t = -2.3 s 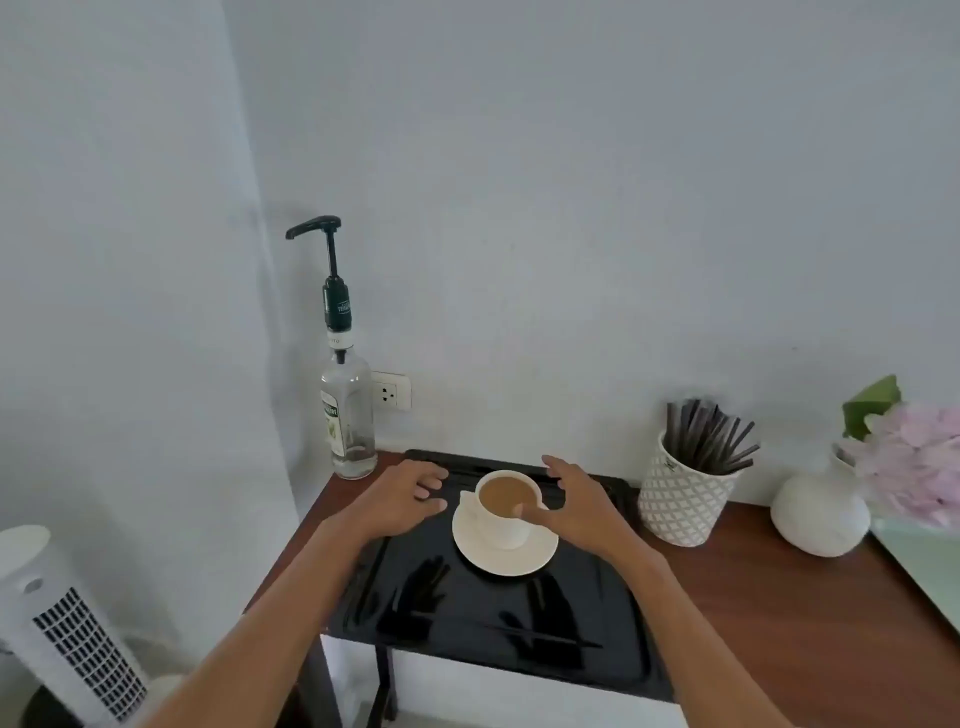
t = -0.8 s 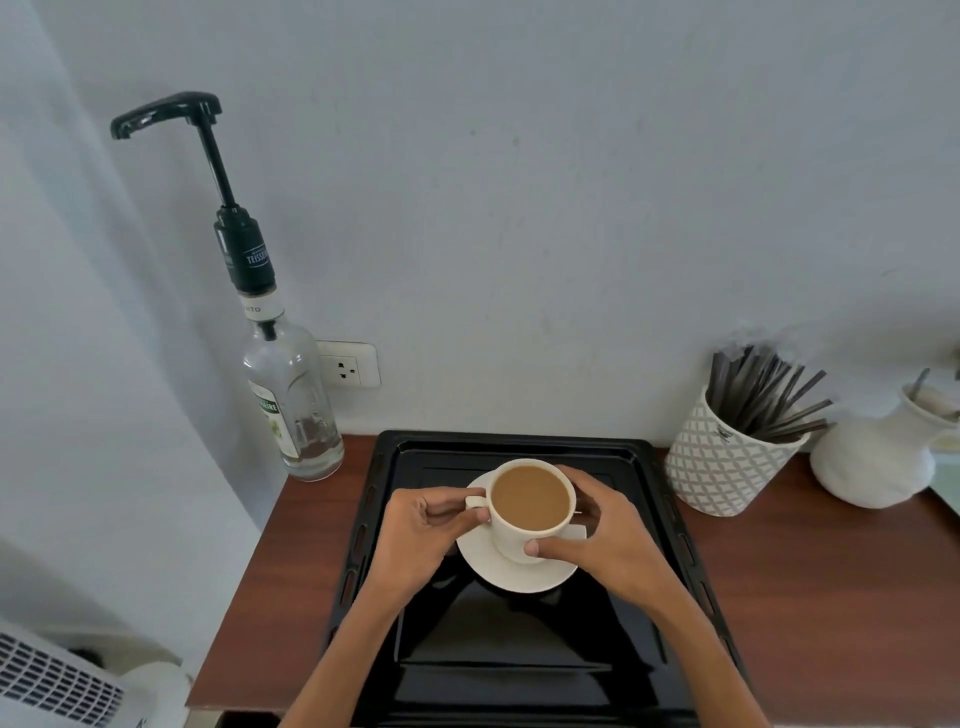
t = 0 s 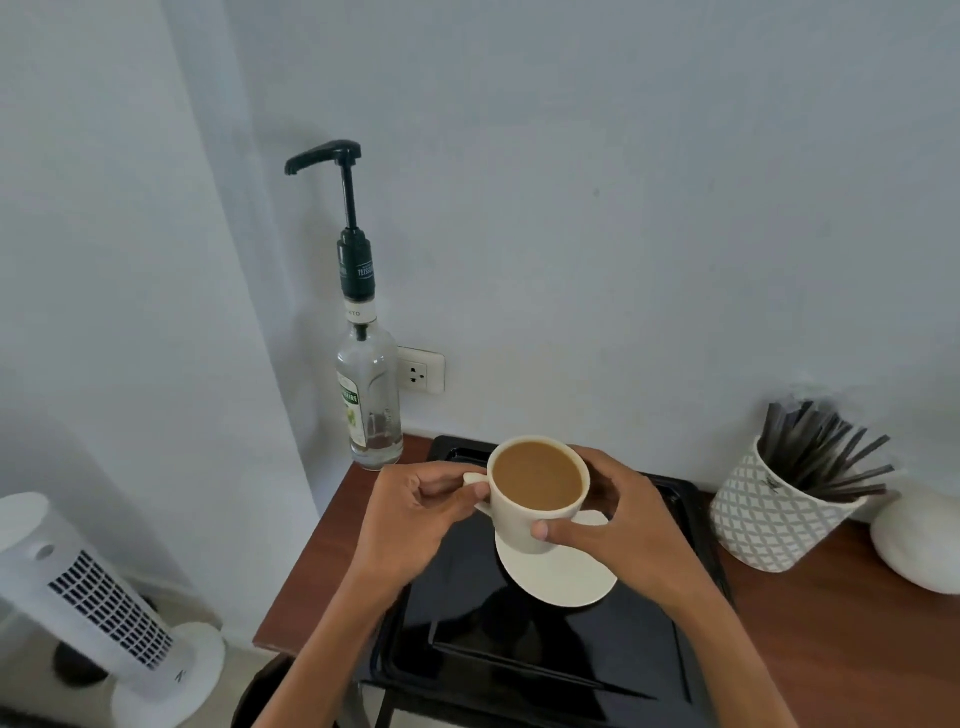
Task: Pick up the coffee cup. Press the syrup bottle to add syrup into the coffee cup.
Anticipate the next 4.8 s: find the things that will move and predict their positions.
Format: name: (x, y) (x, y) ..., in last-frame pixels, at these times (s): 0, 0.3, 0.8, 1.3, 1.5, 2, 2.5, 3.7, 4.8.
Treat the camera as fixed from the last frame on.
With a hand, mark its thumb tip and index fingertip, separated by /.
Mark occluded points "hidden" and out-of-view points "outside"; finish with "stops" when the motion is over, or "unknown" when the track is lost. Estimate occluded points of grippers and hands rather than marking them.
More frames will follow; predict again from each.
white coffee cup: (535, 494) (496, 483) (378, 445) (290, 366) (286, 346) (275, 297) (255, 256) (252, 211) (261, 227)
dark green syrup pump head: (329, 153) (329, 153) (329, 153) (329, 153) (329, 153) (329, 153) (338, 172) (339, 181) (339, 190)
left hand: (483, 486)/(496, 468) (444, 476)/(453, 452) (325, 437)/(334, 421) (242, 355)/(251, 341) (240, 335)/(251, 323) (224, 287)/(234, 272) (202, 244)/(215, 234) (197, 198)/(206, 182) (205, 213)/(217, 199)
right hand: (533, 537)/(547, 458) (495, 525)/(505, 443) (371, 485)/(394, 399) (278, 394)/(320, 323) (278, 373)/(313, 306) (387, 216)/(384, 205) (282, 90)/(311, 181) (294, 98)/(304, 186) (293, 102)/(309, 196)

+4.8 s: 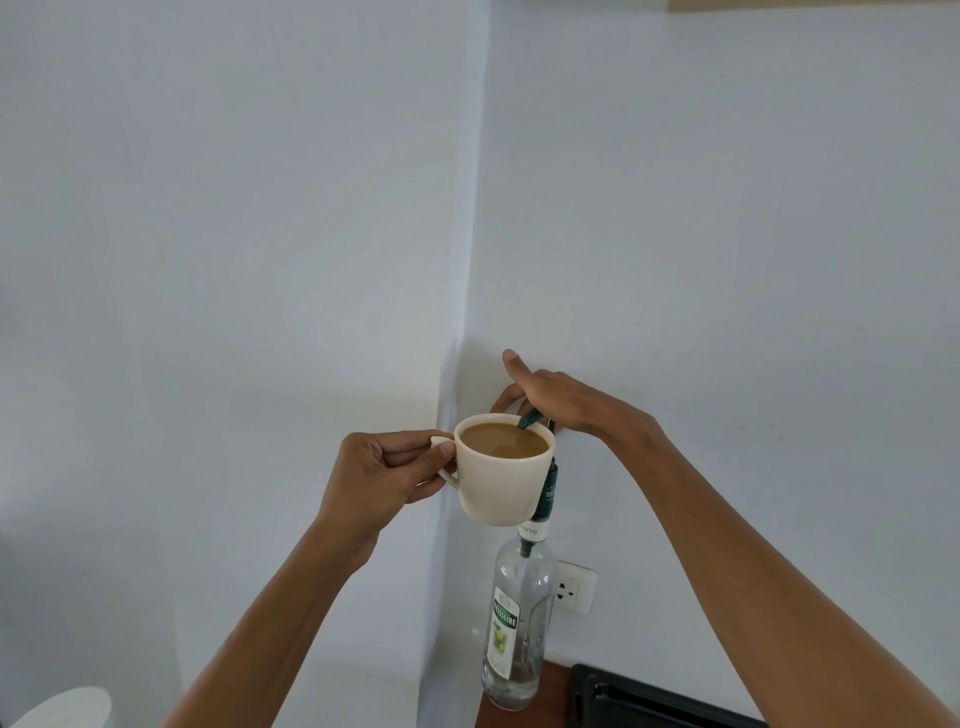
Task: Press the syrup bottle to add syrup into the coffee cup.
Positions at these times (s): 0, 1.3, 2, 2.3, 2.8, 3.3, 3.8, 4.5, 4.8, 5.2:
right hand: (505, 351)/(492, 416) (521, 338)/(496, 410) (517, 344)/(498, 416) (515, 348)/(502, 423) (511, 356)/(502, 430) (514, 333)/(495, 417) (515, 338)/(503, 420) (519, 344)/(506, 418) (514, 352)/(501, 429) (518, 337)/(501, 421)

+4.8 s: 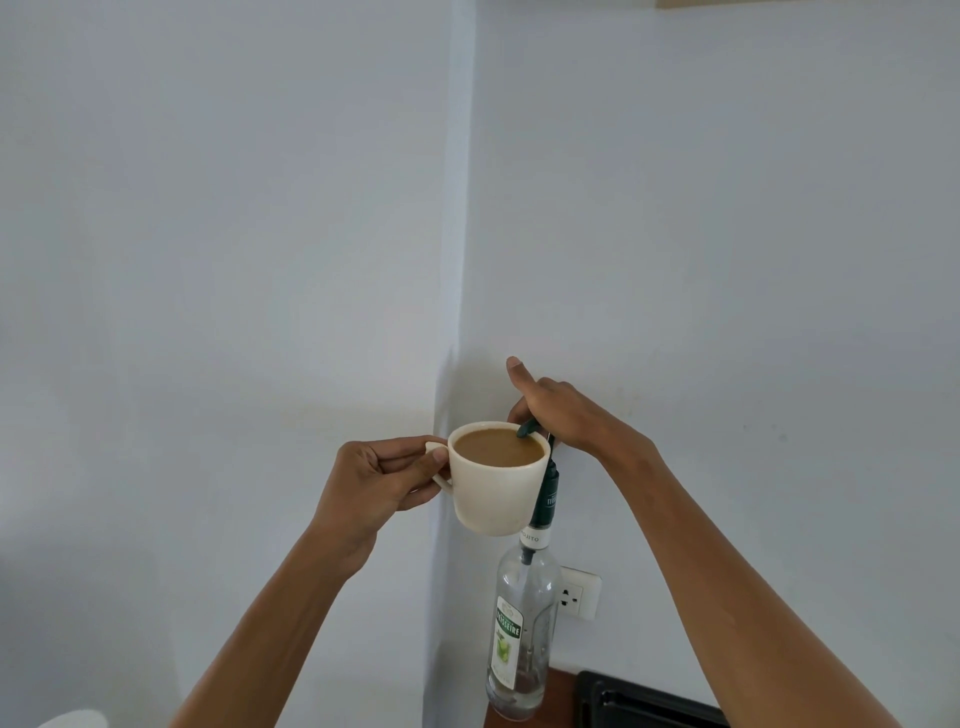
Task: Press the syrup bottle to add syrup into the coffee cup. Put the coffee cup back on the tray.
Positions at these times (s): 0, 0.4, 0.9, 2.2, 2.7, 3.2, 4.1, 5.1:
white coffee cup: (497, 477) (504, 489) (508, 503) outside outside outside stops
dark green syrup pump head: (530, 426) (527, 416) (544, 403) stops
left hand: (442, 453)/(452, 440) (448, 467)/(458, 453) (448, 483)/(458, 469) (731, 699)/(732, 678) outside outside outside outside
right hand: (511, 357)/(500, 435) (514, 342)/(499, 427) (565, 318)/(532, 365) outside/(810, 681) outside outside outside outside

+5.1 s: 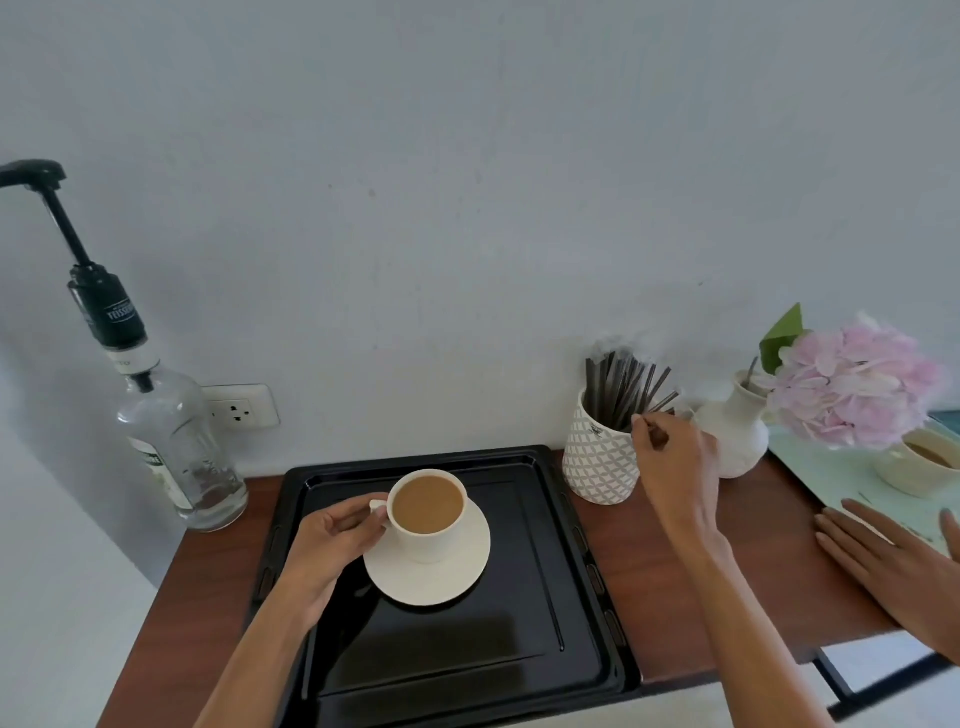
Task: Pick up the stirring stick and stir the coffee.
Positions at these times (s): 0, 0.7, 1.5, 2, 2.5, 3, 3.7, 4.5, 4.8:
brown stirring stick: hidden hidden (606, 340) (452, 435) (456, 476) (420, 459) (433, 455) (437, 483) (420, 463)
right hand: (641, 421)/(633, 436) (599, 402)/(599, 405) (575, 330)/(594, 336) (447, 378)/(464, 403) (441, 435)/(451, 464) (408, 423)/(415, 443) (424, 413)/(432, 440) (426, 433)/(435, 468) (411, 417)/(418, 443)

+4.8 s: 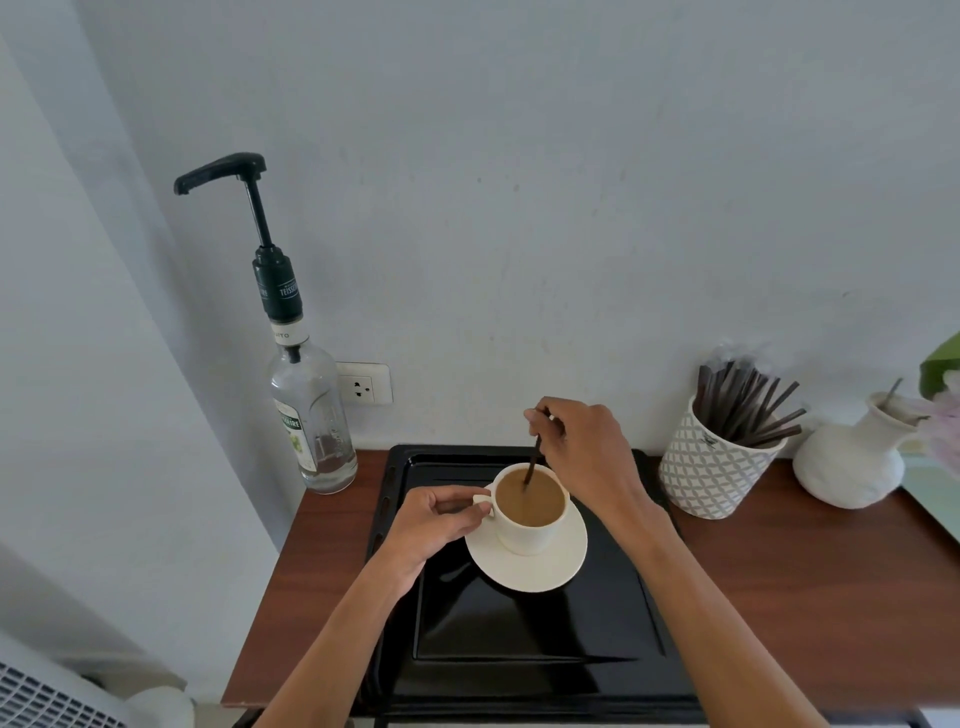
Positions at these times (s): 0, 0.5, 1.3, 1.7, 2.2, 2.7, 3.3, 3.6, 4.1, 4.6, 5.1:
brown stirring stick: (535, 453) (533, 450) (565, 480) (550, 448) (550, 452) (550, 456) (563, 453) (549, 473) (575, 450) (593, 464) (472, 490)
left hand: (491, 511)/(493, 496) (491, 509)/(494, 497) (492, 508)/(495, 496) (492, 507)/(495, 495) (490, 507)/(495, 494) (490, 507)/(494, 494) (491, 507)/(494, 495) (491, 508)/(494, 496) (486, 508)/(490, 493) (447, 503)/(440, 479) (270, 548)/(267, 525)
right hand: (530, 408)/(534, 434) (531, 407)/(534, 434) (567, 418)/(578, 451) (553, 406)/(556, 431) (556, 410)/(555, 433) (560, 417)/(557, 439) (567, 414)/(568, 439) (560, 430)/(556, 460) (602, 403)/(589, 430) (638, 417)/(616, 441) (557, 454)/(525, 476)

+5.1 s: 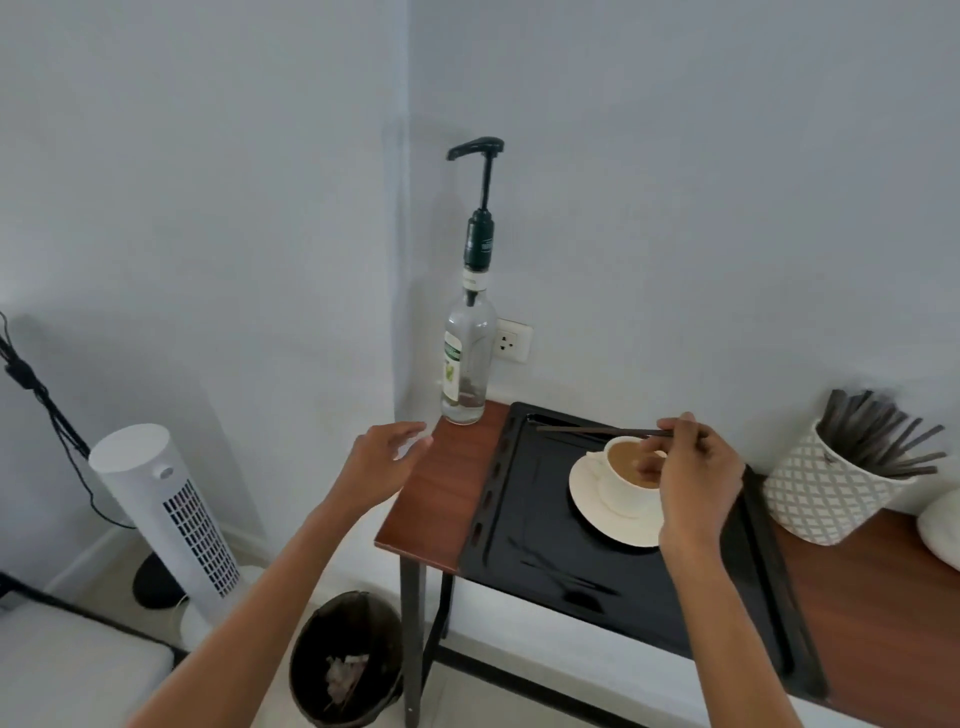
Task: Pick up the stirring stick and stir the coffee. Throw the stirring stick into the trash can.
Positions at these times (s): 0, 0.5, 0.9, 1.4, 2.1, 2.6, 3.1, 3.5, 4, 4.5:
brown stirring stick: (607, 431) (352, 466) (325, 538) (368, 599) (367, 622) hidden hidden hidden hidden hidden
left hand: (430, 440)/(426, 426) (264, 472)/(259, 432) (311, 509)/(308, 461) (345, 531)/(339, 472) (342, 526)/(331, 474) (339, 526)/(332, 473) (316, 556)/(324, 498) (219, 601)/(235, 543) (219, 478)/(228, 413) (372, 459)/(372, 390)
right hand: (691, 417)/(657, 429) (388, 447)/(372, 459) (334, 525)/(336, 530) (368, 589)/(364, 594) (365, 609)/(363, 616) (370, 620)/(377, 612) (352, 602)/(373, 584) (304, 570)/(350, 546) (283, 442)/(337, 418) (442, 447)/(488, 414)

